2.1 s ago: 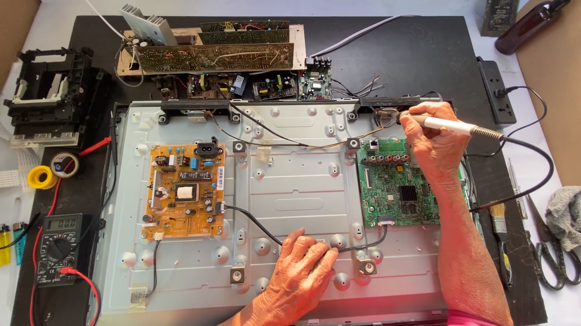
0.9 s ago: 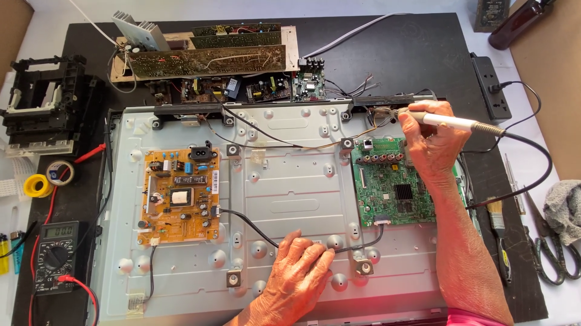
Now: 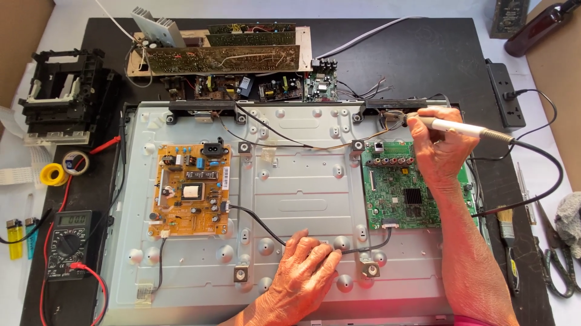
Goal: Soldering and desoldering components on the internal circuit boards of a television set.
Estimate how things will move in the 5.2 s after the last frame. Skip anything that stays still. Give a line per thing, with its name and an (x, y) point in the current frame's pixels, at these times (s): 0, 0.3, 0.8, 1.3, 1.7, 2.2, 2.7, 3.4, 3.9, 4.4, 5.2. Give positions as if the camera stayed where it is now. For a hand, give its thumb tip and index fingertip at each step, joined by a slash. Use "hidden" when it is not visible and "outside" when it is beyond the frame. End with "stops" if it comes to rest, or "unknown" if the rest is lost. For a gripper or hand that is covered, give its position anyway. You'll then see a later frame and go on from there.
white-handled soldering iron: (450, 127) (451, 126) (456, 124) (451, 125) (442, 125) (432, 130) (435, 123) (448, 131) (451, 129) (459, 124) (459, 122)
right hand: (415, 116)/(417, 116) (414, 116)/(417, 116) (418, 115)/(423, 117) (413, 116)/(417, 118) (409, 119)/(413, 120) (403, 125)/(407, 117) (410, 117)/(415, 113) (414, 120)/(420, 116) (420, 118)/(423, 116) (425, 115)/(428, 114) (423, 114)/(425, 113)

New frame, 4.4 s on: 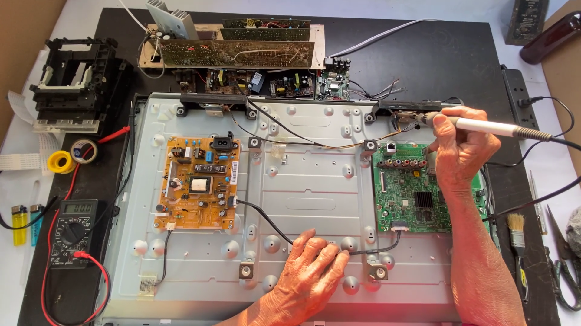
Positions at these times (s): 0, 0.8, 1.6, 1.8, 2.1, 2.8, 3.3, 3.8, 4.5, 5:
white-handled soldering iron: (478, 126) (478, 124) (479, 124) (478, 124) (484, 125) (484, 126) (471, 123) (475, 126) (474, 131) (469, 134)

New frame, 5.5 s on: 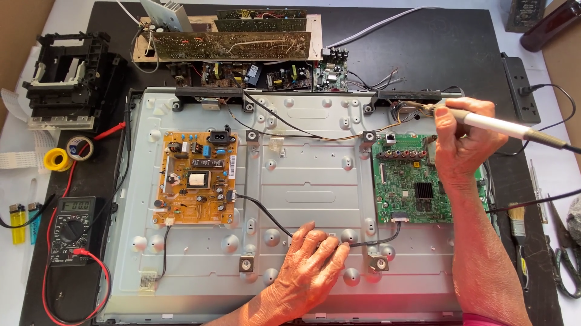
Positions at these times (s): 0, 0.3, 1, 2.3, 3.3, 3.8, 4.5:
white-handled soldering iron: (487, 123) (465, 122) (469, 117) (467, 117) (482, 114) (526, 168) (450, 174)
right hand: (445, 108)/(448, 105) (430, 109)/(433, 107) (430, 108)/(432, 106) (429, 108)/(431, 106) (441, 104)/(442, 103) (466, 153)/(469, 146) (411, 161)/(415, 154)

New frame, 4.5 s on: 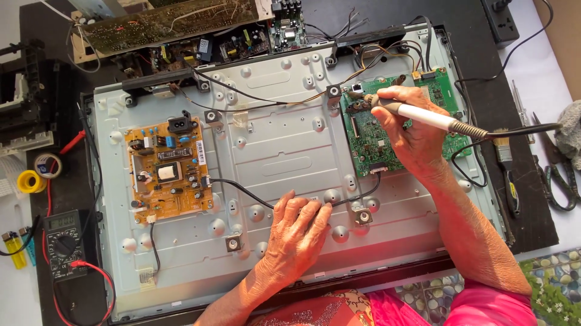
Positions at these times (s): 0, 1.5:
white-handled soldering iron: (418, 114) (495, 137)
right hand: (377, 108)/(381, 100) (449, 119)/(457, 112)

